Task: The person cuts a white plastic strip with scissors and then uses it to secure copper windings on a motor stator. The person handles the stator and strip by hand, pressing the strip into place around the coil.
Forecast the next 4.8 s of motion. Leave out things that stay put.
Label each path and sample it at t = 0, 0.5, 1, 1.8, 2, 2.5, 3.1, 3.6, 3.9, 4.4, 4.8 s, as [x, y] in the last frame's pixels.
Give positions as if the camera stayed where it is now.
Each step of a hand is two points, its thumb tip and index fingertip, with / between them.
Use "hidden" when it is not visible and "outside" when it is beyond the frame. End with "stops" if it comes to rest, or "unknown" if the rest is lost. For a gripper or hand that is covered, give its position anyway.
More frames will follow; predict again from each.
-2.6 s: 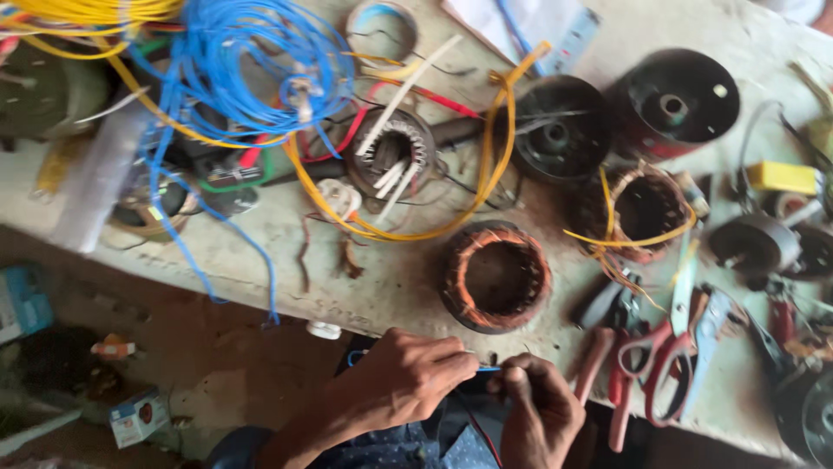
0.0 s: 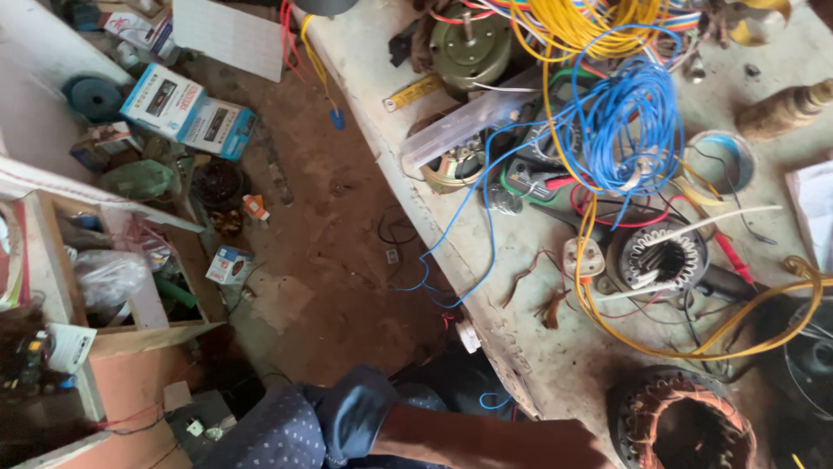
copper-wound motor stator: [683, 427] [683, 427] [683, 427] [683, 427] [683, 427] [683, 427] [683, 427] [683, 427] [683, 427] outside outside
short blue wire with white sleeve: [493, 401] [498, 413] [507, 414] outside outside outside outside outside stops

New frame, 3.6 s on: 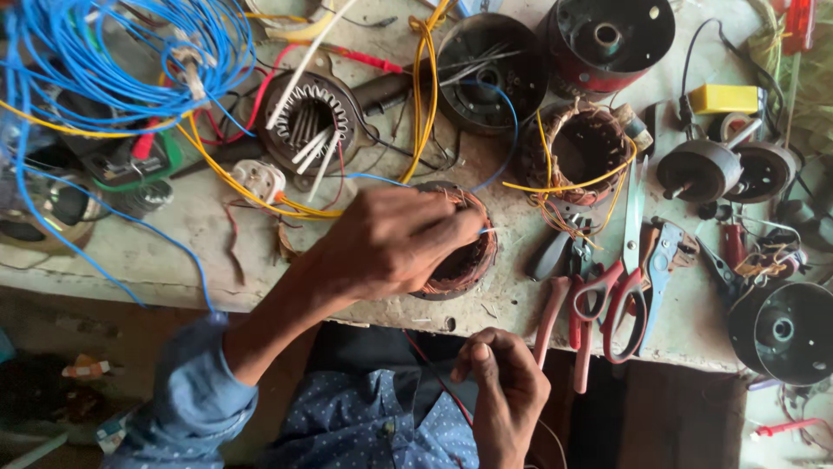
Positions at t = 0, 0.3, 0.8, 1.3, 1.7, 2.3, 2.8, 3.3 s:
copper-wound motor stator: [449, 245] [449, 245] [444, 230] [455, 211] stops
left hand: [451, 237]/[455, 225] [404, 233]/[441, 208] [429, 273]/[432, 256] [460, 250]/[455, 231] [462, 250]/[454, 227] [459, 249]/[460, 229] [458, 251]/[465, 234] [456, 253]/[463, 236]
right hand: [477, 346]/[472, 342] [461, 316]/[469, 302] [456, 293]/[489, 260] [469, 281]/[507, 259] [472, 262]/[505, 232] [464, 265]/[482, 254] [476, 266]/[483, 259] [472, 267]/[484, 256]

